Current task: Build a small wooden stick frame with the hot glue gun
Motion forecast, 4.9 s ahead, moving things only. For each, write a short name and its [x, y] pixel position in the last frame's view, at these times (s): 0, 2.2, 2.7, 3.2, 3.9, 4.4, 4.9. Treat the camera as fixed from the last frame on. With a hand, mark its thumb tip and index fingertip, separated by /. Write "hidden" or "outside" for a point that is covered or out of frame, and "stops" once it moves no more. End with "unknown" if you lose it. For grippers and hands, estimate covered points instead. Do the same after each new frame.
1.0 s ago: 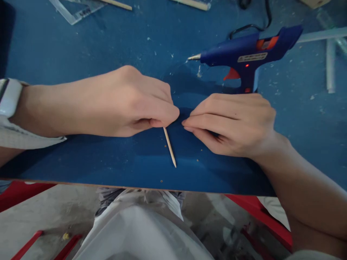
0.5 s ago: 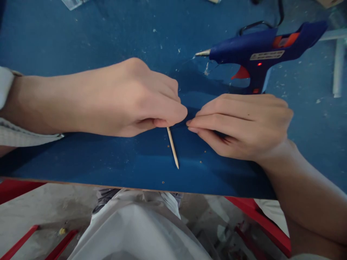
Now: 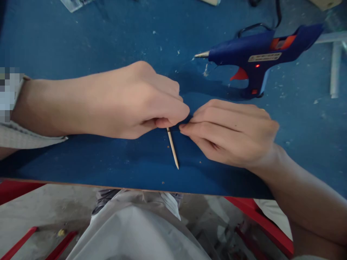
thin black saw blade: [176, 129] [186, 124] [183, 125] [183, 127] [177, 130] [175, 131] [172, 131]
right hand: [185, 123]/[185, 135] [197, 120]/[198, 126] [194, 122]/[194, 127] [193, 124]/[191, 129] [185, 127]/[187, 134] [184, 128]/[188, 134] [181, 128]/[188, 138]

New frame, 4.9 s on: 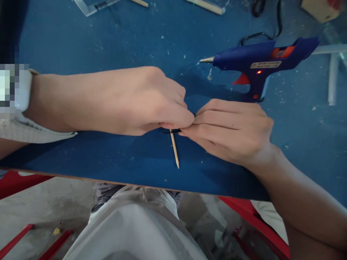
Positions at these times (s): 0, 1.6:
right hand: [185, 129]/[191, 138] [193, 126]/[191, 129]

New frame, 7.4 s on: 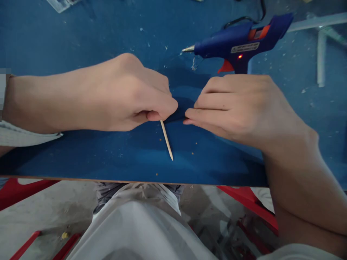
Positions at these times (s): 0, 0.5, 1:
thin black saw blade: [178, 119] [174, 118] [171, 118]
right hand: [188, 118]/[198, 121] [187, 115]/[185, 120] [181, 114]/[180, 119]

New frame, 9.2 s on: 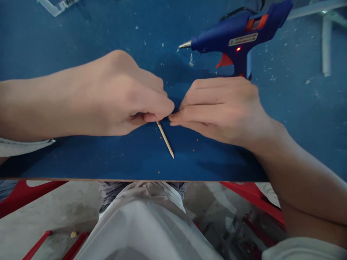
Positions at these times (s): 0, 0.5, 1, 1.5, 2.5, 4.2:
left hand: [161, 101]/[144, 119] [151, 102]/[142, 119] [150, 100]/[141, 119] [154, 95]/[140, 118] [159, 95]/[140, 116] [156, 98]/[146, 120]
right hand: [171, 118]/[177, 122] [179, 117]/[177, 121] [176, 118]/[174, 119] [174, 117]/[173, 120] [173, 114]/[169, 117] [174, 115]/[173, 122]

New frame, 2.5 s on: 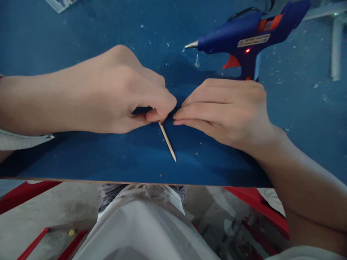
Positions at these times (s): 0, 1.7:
left hand: [165, 96]/[143, 116] [161, 98]/[149, 121]

